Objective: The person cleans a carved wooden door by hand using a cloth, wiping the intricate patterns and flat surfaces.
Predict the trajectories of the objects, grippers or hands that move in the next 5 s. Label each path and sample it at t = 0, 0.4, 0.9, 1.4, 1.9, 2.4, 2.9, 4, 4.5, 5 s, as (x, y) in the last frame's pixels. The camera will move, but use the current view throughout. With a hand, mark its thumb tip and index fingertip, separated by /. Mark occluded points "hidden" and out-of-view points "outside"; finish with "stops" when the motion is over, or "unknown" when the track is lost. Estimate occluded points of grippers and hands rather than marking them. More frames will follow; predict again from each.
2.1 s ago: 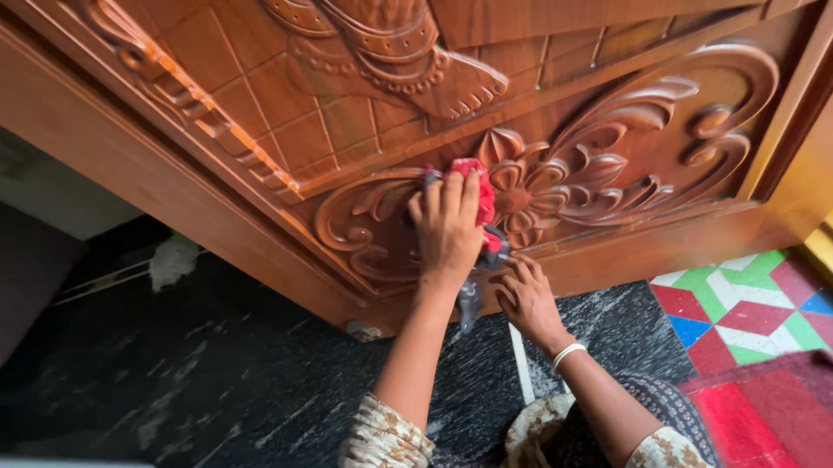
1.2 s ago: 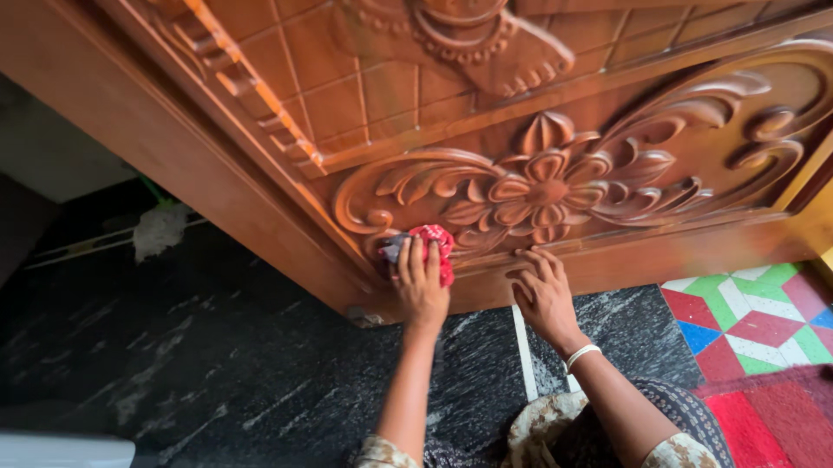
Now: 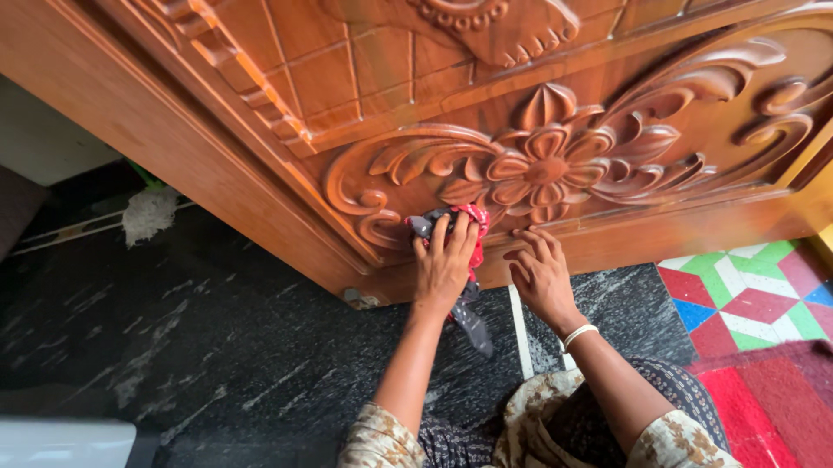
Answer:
red and black patterned cloth: (466, 247) (444, 248) (467, 247) (468, 252) (521, 300) (522, 295) (500, 272) (482, 278) (485, 299) (512, 292)
left hand: (466, 249)/(473, 221) (446, 256)/(448, 222) (458, 245)/(469, 218) (466, 265)/(463, 222) (524, 298)/(506, 242) (464, 246)/(440, 215) (461, 251)/(442, 217) stops
right hand: (512, 267)/(508, 257) (514, 271)/(509, 260) (516, 271)/(510, 260) (514, 269)/(511, 258) (522, 256)/(537, 229) (526, 261)/(538, 257) (477, 214)/(475, 202) (473, 222)/(477, 211) (457, 245)/(446, 221) (500, 224)/(491, 201)

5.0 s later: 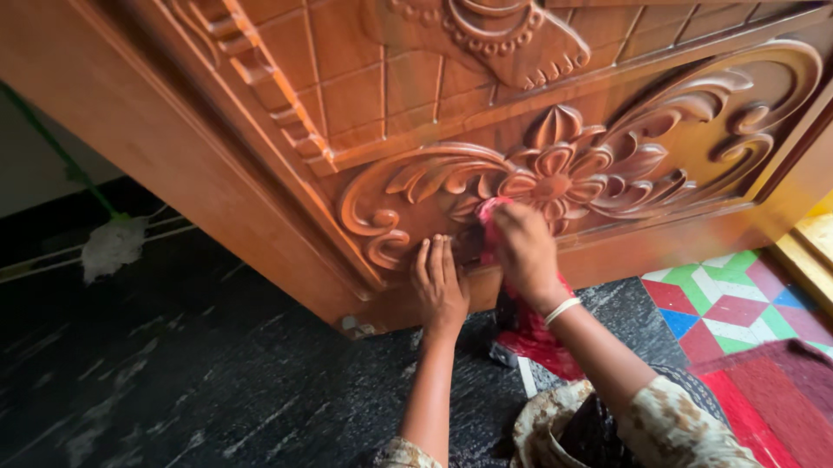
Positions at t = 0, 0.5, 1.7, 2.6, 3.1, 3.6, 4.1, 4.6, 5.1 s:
red and black patterned cloth: (521, 306) (503, 250) (514, 278) (539, 247) (489, 251) (486, 251) (476, 237) (478, 247) (467, 263)
right hand: (503, 241)/(495, 219) (496, 240)/(488, 214) (504, 275)/(484, 246) (511, 234)/(497, 205) (460, 210)/(446, 179) (453, 210)/(430, 183) (436, 219)/(418, 192) (454, 199)/(439, 173) (437, 253)/(400, 225)

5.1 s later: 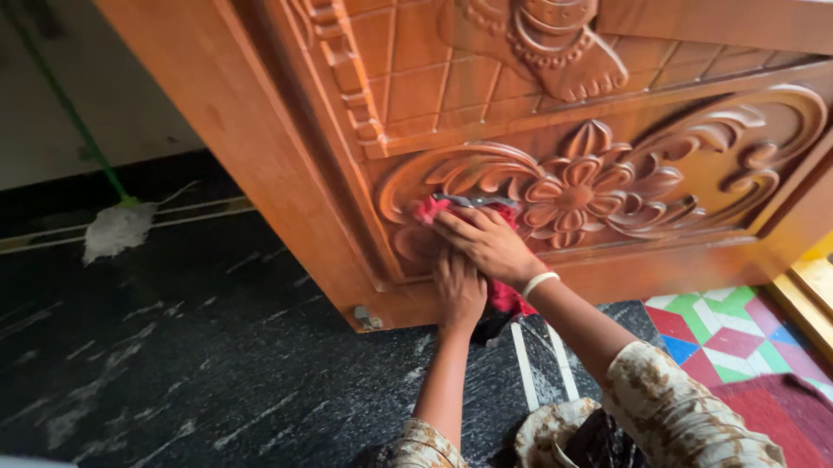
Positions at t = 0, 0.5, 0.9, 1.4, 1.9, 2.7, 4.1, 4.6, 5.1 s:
red and black patterned cloth: (492, 260) (618, 273) (609, 274) (625, 261) (646, 264) (643, 246) outside (715, 79) (778, 103)
left hand: (482, 270)/(470, 244) (482, 270)/(469, 242) (481, 271)/(465, 247) (482, 272)/(466, 247) (484, 271)/(464, 246) (501, 181)/(465, 138) stops
right hand: (464, 250)/(434, 220) (631, 255)/(641, 228) (552, 269)/(562, 237) (601, 254)/(610, 230) (637, 244)/(678, 231) (634, 238)/(672, 218) outside outside outside

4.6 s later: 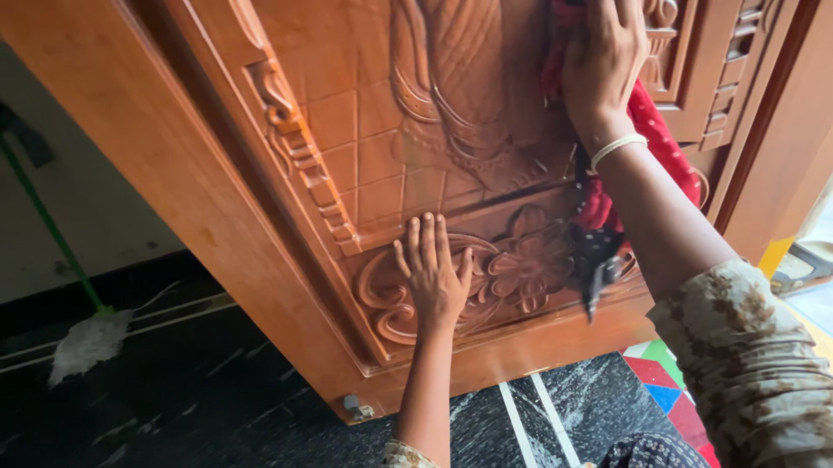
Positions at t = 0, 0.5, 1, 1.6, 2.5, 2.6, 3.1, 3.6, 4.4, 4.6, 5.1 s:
red and black patterned cloth: (618, 162) (666, 177) (570, 137) (457, 178) (616, 176) (630, 176) (696, 176) (652, 309) (644, 293) (693, 279) (704, 281)
right hand: (591, 30)/outside (655, 58)/(633, 38) (546, 23)/outside (330, 116)/(279, 83) unknown

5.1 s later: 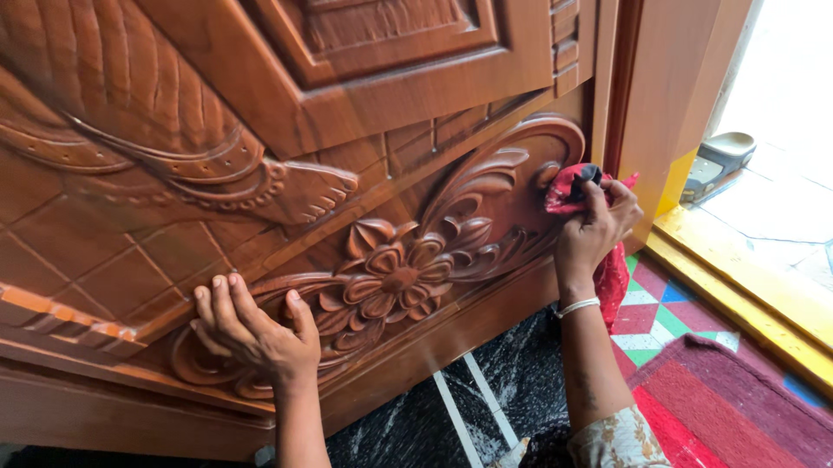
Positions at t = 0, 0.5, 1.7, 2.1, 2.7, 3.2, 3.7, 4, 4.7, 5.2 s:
red and black patterned cloth: (592, 227) (529, 260) (536, 291) (530, 271) (573, 278) (548, 271) (549, 266) (553, 259) (530, 262) (533, 250)
right hand: (585, 211)/(584, 185) (504, 253)/(503, 221) (507, 279)/(535, 255) (553, 241)/(538, 239) (567, 220)/(585, 220) (542, 257)/(557, 231) (547, 251)/(556, 231) (552, 250)/(560, 227) (528, 252)/(540, 230) (536, 240)/(540, 219)

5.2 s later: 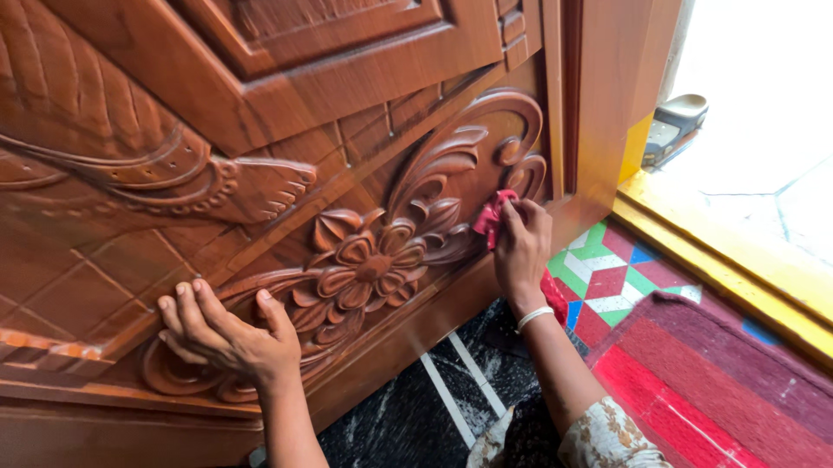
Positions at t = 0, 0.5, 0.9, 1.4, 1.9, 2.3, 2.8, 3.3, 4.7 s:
red and black patterned cloth: (501, 234) (501, 233) (498, 233) (496, 234) (492, 230) (493, 235) (506, 285) (483, 298) (451, 286)
right hand: (504, 223)/(505, 202) (506, 224)/(504, 202) (507, 224)/(504, 197) (504, 224)/(501, 201) (504, 226)/(502, 196) (505, 228)/(499, 198) (461, 243)/(456, 230) (457, 271)/(449, 249) (449, 275)/(444, 244)

